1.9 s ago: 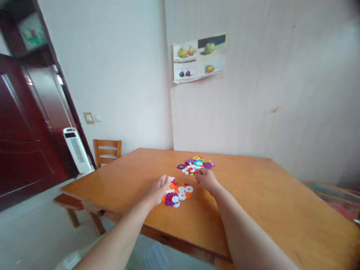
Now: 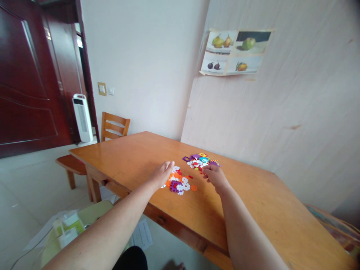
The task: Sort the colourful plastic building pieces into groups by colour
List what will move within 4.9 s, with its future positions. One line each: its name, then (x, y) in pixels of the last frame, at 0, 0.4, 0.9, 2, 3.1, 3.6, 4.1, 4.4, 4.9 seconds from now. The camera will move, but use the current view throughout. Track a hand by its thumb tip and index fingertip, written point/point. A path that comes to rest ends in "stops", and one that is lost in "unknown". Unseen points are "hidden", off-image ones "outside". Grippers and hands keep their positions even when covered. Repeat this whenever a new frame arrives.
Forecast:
orange snowflake disc: (193, 188) (193, 189) (201, 172) hidden hidden hidden hidden hidden hidden
orange snowflake disc: hidden hidden (168, 178) (169, 170) (204, 165) stops
left hand: (173, 163)/(173, 169) (166, 161)/(168, 166) (169, 169)/(169, 168) (171, 173)/(173, 163) (168, 165)/(168, 158) (167, 168)/(167, 163) (168, 167)/(168, 165) (168, 168)/(169, 167) (169, 169)/(169, 168)
right hand: (204, 171)/(202, 170) (194, 192)/(195, 187) (202, 173)/(202, 168) (200, 170)/(200, 166) (190, 175)/(190, 174) (187, 177)/(188, 179) (192, 174)/(193, 174) (187, 178)/(191, 179) (199, 168)/(202, 166)

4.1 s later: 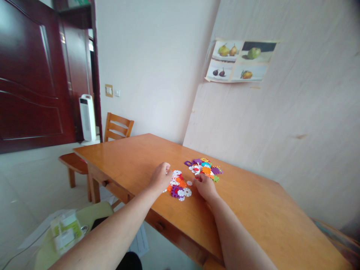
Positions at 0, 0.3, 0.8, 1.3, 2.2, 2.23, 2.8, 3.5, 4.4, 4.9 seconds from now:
orange snowflake disc: hidden hidden (184, 185) (184, 185) (183, 184) (183, 184) (192, 177) (198, 176) hidden hidden
white snowflake disc: (188, 193) (188, 193) (188, 193) (188, 193) (188, 193) (188, 193) (188, 193) (185, 192) (207, 178) (207, 178)
left hand: (170, 171)/(170, 169) (170, 172)/(171, 171) (170, 173)/(171, 172) (171, 173)/(171, 172) (172, 175)/(173, 174) (172, 175)/(173, 174) stops
right hand: (193, 180)/(195, 179) (189, 183)/(192, 184) (202, 174)/(205, 171) (189, 186)/(192, 186) (182, 184)/(185, 184) (182, 184)/(185, 184) (193, 176)/(194, 178) (181, 192)/(186, 190) (178, 189)/(182, 187) (183, 189)/(180, 189)

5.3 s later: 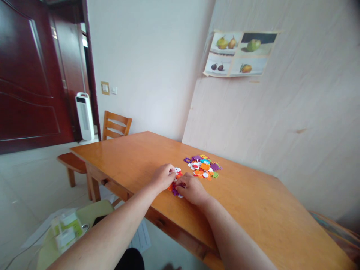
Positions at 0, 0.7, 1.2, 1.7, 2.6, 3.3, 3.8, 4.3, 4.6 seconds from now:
purple snowflake piece: (175, 191) (175, 191) (179, 187) (202, 171) hidden (202, 170) stops
white snowflake disc: hidden hidden hidden (188, 189) (199, 168) hidden hidden hidden hidden
left hand: (173, 174)/(174, 174) (173, 173)/(174, 173) (173, 173)/(174, 174) (173, 173)/(174, 174) (166, 163)/(168, 165) (172, 162)/(172, 170) stops
right hand: (179, 189)/(177, 189) (182, 190)/(184, 184) (180, 190)/(184, 183) (197, 175)/(199, 174) (200, 171)/(202, 169) (184, 180)/(182, 182) (197, 171)/(197, 171) (188, 179)/(190, 181) (199, 170)/(200, 170)

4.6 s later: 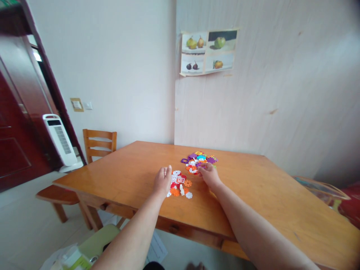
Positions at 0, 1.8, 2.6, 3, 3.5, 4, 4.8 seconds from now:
right hand: (198, 168)/(198, 168) (182, 183)/(184, 181) (192, 164)/(192, 161) (171, 180)/(174, 178) (173, 180)/(175, 178) (187, 162)/(188, 163) (178, 175)/(181, 174)

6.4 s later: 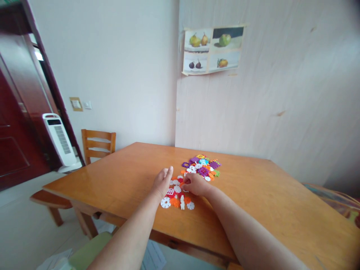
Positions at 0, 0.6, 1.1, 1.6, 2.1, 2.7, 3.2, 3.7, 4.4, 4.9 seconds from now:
red and white window piece: (185, 187) (187, 187) (187, 186) (188, 175) (187, 175) hidden hidden hidden hidden hidden
right hand: (184, 188)/(185, 185) (195, 168)/(193, 169) (186, 192)/(188, 186) (192, 175)/(193, 175) (191, 185)/(191, 182) (182, 181)/(180, 178) (184, 182)/(183, 182) (190, 186)/(187, 185) (192, 186)/(191, 184) (187, 181)/(183, 180)

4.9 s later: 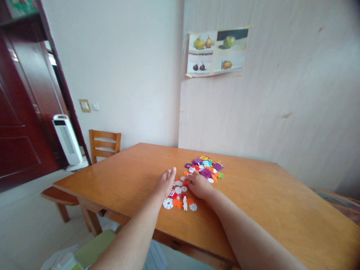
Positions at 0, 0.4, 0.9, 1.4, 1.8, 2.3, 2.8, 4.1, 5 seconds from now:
right hand: (190, 182)/(186, 181) (192, 183)/(190, 183) (189, 185)/(189, 184) (190, 187)/(190, 185) (189, 187)/(189, 185) (199, 172)/(198, 168) (188, 180)/(187, 179) (179, 182)/(181, 181) (186, 175)/(187, 175)

